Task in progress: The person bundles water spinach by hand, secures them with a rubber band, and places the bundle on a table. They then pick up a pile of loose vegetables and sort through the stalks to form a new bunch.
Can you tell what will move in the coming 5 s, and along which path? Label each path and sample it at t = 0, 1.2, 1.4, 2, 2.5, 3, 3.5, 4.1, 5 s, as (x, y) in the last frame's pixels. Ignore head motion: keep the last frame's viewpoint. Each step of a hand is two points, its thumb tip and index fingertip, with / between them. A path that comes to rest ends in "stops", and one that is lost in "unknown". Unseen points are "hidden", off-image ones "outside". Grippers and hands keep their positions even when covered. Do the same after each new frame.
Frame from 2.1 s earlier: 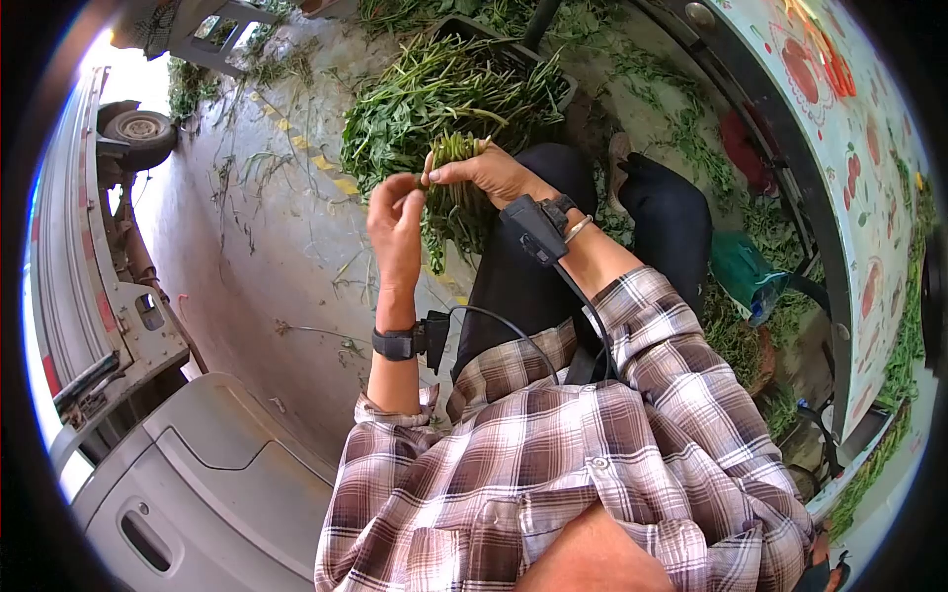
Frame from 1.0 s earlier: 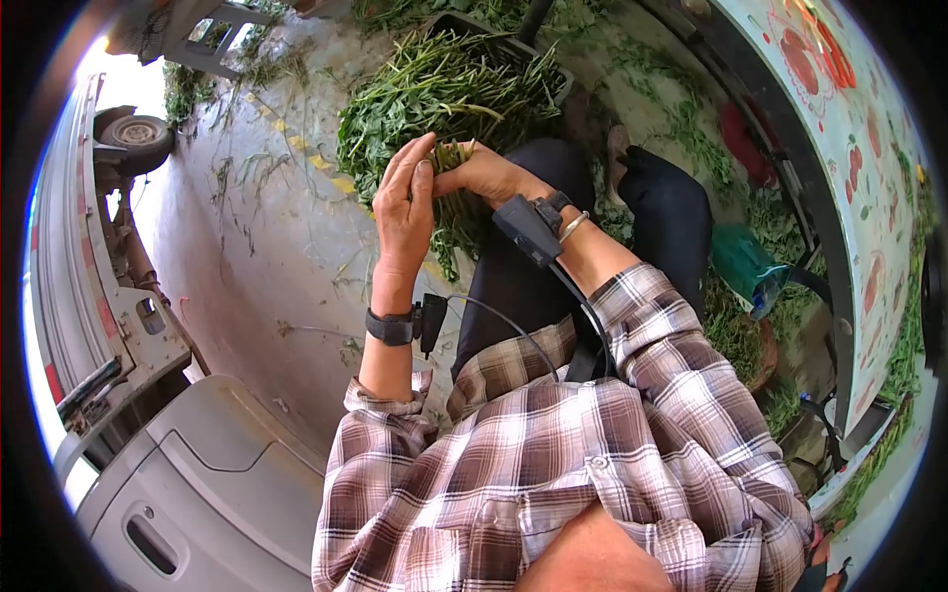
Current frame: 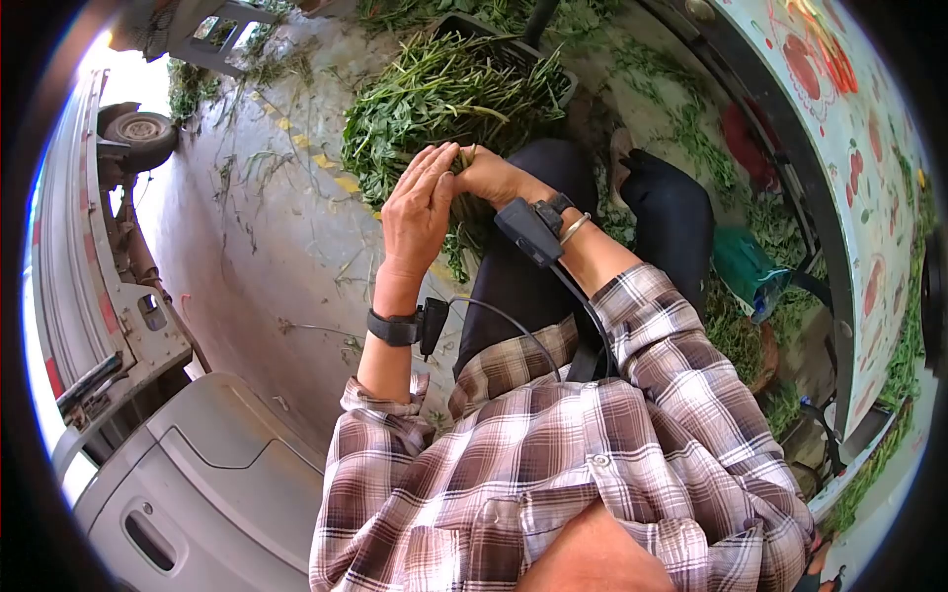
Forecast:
large bunch of water spinach: (468, 218) (479, 200) (496, 200) (505, 337) (526, 267) (477, 249) (539, 188) (532, 200) (532, 188)
left hand: (448, 171)/(453, 146) (510, 224)/(497, 187) (521, 225)/(511, 193) (524, 335)/(535, 303) (565, 303)/(520, 204) (480, 283)/(467, 214) (359, 269)/(346, 245) (405, 256)/(402, 244) (404, 95)/(410, 82)
right hand: (433, 192)/(423, 175) (467, 169)/(458, 159) (482, 179)/(470, 159) (513, 347)/(455, 259) (528, 179)/(534, 181) (538, 126)/(544, 145) (623, 97)/(625, 116) (589, 102)/(596, 118) (583, 103)/(588, 106)

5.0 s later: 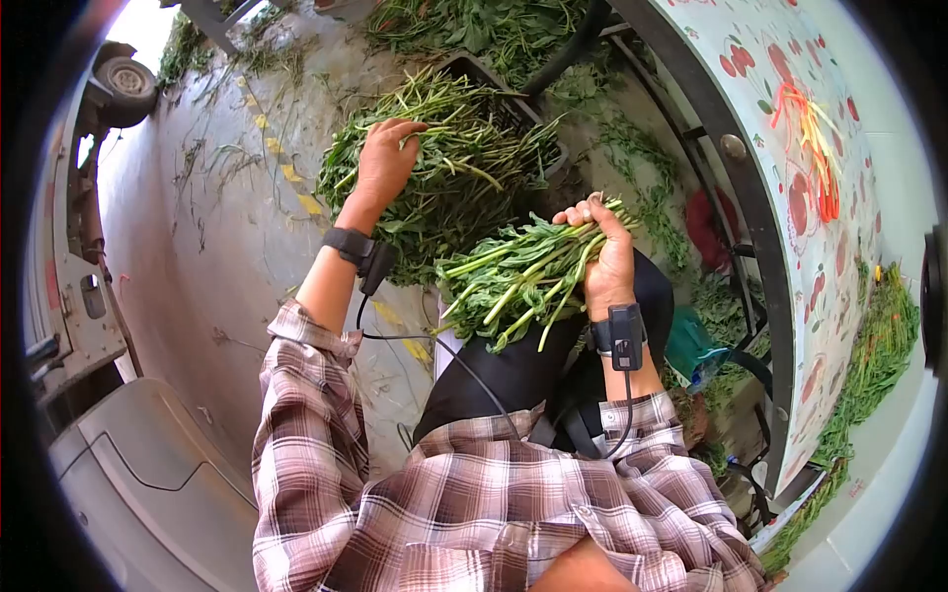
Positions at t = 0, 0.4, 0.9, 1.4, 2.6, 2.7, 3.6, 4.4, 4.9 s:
large bunch of water spinach: (527, 272) (533, 266) (536, 265) (543, 258) (539, 259) (538, 261) (519, 287) (525, 296) (522, 294)
small handful of water spinach stalks: hidden hidden hidden (414, 104) (402, 107) (391, 96) (436, 173) (492, 259) (444, 262)
left hand: (412, 138)/(420, 126) (415, 139)/(424, 127) (389, 95)/(387, 89) (423, 110)/(418, 100) (404, 105)/(398, 96) (393, 95)/(387, 90) (423, 137)/(433, 137) (501, 253)/(510, 241) (453, 237)/(460, 229)
right hand: (595, 201)/(598, 204) (598, 200)/(599, 202) (599, 200)/(598, 197) (600, 201)/(597, 196) (595, 201)/(591, 196) (595, 202)/(590, 195) (550, 217)/(540, 206) (543, 239)/(531, 223) (543, 233)/(534, 226)

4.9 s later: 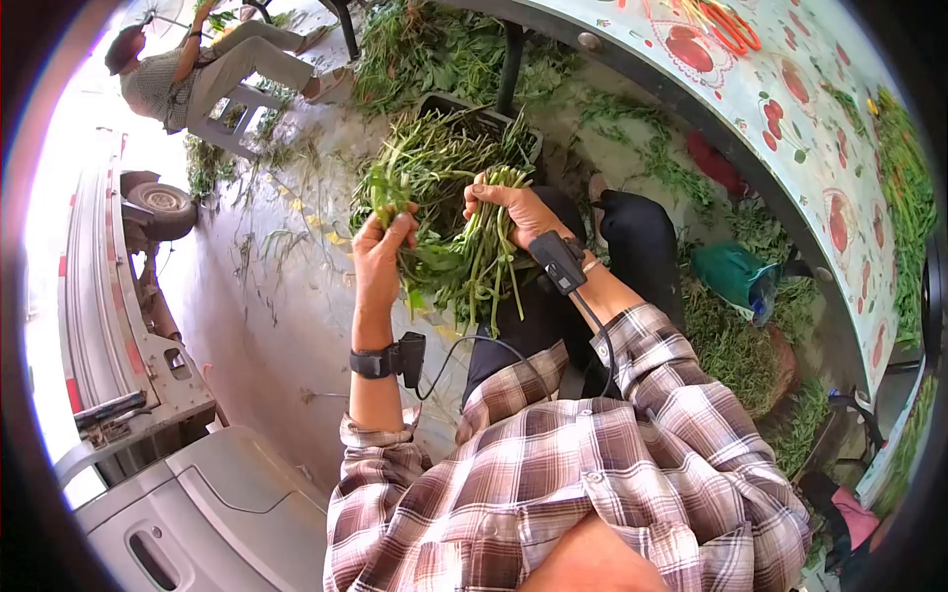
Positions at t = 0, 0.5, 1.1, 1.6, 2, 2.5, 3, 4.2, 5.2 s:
small handful of water spinach stalks: (406, 234) (435, 219) (439, 213) (440, 217) (433, 214) (438, 213) (452, 207) (447, 218) (456, 228)
left hand: (404, 213)/(412, 208) (446, 219)/(450, 210) (450, 223)/(450, 210) (450, 226)/(449, 214) (443, 218)/(448, 208) (449, 216)/(454, 201) (456, 213)/(460, 195) (443, 230)/(447, 237) (452, 244)/(446, 253)
right hand: (477, 189)/(473, 189) (465, 203)/(461, 195) (465, 204)/(464, 186) (463, 209)/(459, 189) (466, 206)/(461, 188) (460, 208)/(457, 189) (462, 207)/(458, 186) stops

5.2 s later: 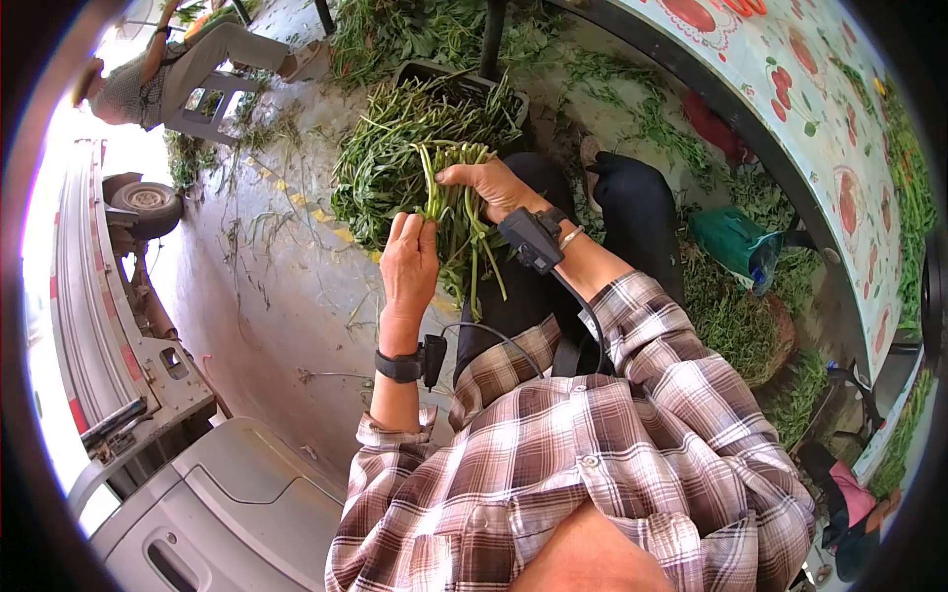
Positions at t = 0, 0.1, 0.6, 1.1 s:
left hand: (429, 221)/(423, 231) (430, 222)/(423, 232) (431, 226)/(422, 232) (410, 192)/(408, 168)

